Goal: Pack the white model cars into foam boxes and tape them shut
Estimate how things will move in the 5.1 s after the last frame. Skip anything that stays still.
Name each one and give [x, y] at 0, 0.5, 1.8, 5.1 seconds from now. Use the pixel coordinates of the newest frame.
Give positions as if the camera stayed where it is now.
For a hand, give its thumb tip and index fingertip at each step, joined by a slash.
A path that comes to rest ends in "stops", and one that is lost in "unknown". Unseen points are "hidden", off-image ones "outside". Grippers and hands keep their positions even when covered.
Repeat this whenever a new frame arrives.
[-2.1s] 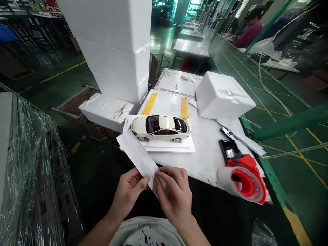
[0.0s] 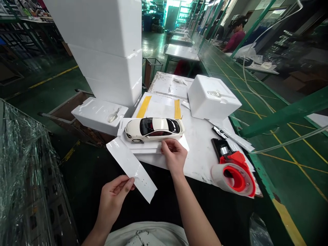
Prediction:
left hand: [136, 179]/[137, 179] [135, 178]/[136, 178] [132, 174]/[135, 164] unknown
right hand: [162, 141]/[162, 143] [163, 140]/[163, 142] [193, 110]/[189, 105] [236, 93]/[208, 87]

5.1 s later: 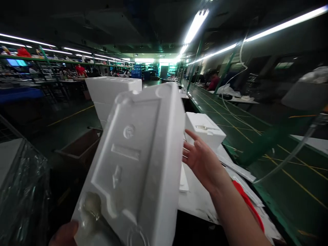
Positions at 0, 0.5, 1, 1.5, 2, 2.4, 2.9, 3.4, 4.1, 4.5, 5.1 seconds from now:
white foam box lid: hidden [155, 172] [133, 139] [151, 151] [156, 157] [155, 158] [154, 158] [154, 158] [153, 155] stops
red tape dispenser: [248, 205] [248, 205] [248, 205] [248, 205] [248, 205] [248, 205] [248, 205] [248, 205] [237, 209] [223, 217] [169, 230]
right hand: [194, 138]/[185, 131] [218, 132]/[216, 120] [182, 138]/[204, 108] [191, 174]/[196, 160] [182, 186]/[189, 175] [179, 190]/[190, 177] [182, 187]/[186, 179] [193, 179]/[213, 165] [234, 197]/[248, 183] [232, 226]/[224, 195] outside/[161, 225]

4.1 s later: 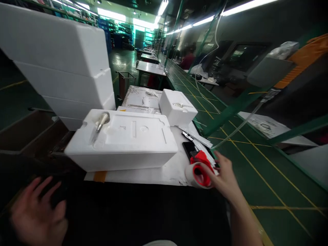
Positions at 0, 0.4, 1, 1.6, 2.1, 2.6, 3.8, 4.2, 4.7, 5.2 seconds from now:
red tape dispenser: [200, 172] [191, 182] [148, 208] [185, 193] [213, 159] [195, 162] [192, 163] stops
clear tape strip: hidden hidden hidden [153, 201] hidden hidden [127, 187] [129, 182] [129, 170] [127, 169]
right hand: [199, 163]/[210, 150] [197, 186]/[194, 164] [160, 217]/[139, 209] [197, 200]/[176, 190] [215, 171]/[207, 156] [193, 159]/[194, 151] [142, 189]/[144, 191] [145, 178]/[144, 180] [144, 170]/[149, 171] [150, 169]/[155, 180]

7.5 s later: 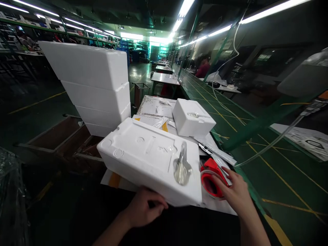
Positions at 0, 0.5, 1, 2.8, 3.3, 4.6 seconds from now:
white foam box lid: [151, 161] [152, 145] stops
red tape dispenser: [214, 180] [211, 201] [177, 213] [222, 184] stops
clear tape strip: hidden hidden hidden hidden [149, 204] [147, 175]
left hand: [162, 207]/[168, 210] [177, 195]/[180, 192] [160, 195]/[162, 198] outside [136, 201]/[139, 198] [131, 173]/[131, 172]
right hand: [213, 173]/[217, 168] [217, 201]/[221, 183] [193, 225]/[170, 211] [228, 176]/[225, 169] [161, 218]/[161, 213] [164, 180]/[169, 184]

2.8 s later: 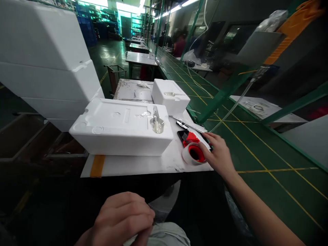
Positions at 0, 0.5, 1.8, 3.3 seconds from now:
clear tape strip: hidden [132, 182] [129, 158] [129, 155]
left hand: [144, 213]/[164, 218] [117, 183]/[119, 180] [112, 160]/[113, 160] [107, 157]/[109, 155]
right hand: [198, 143]/[196, 138] [146, 191]/[146, 186] [146, 159]/[151, 161] [152, 160]/[149, 157]

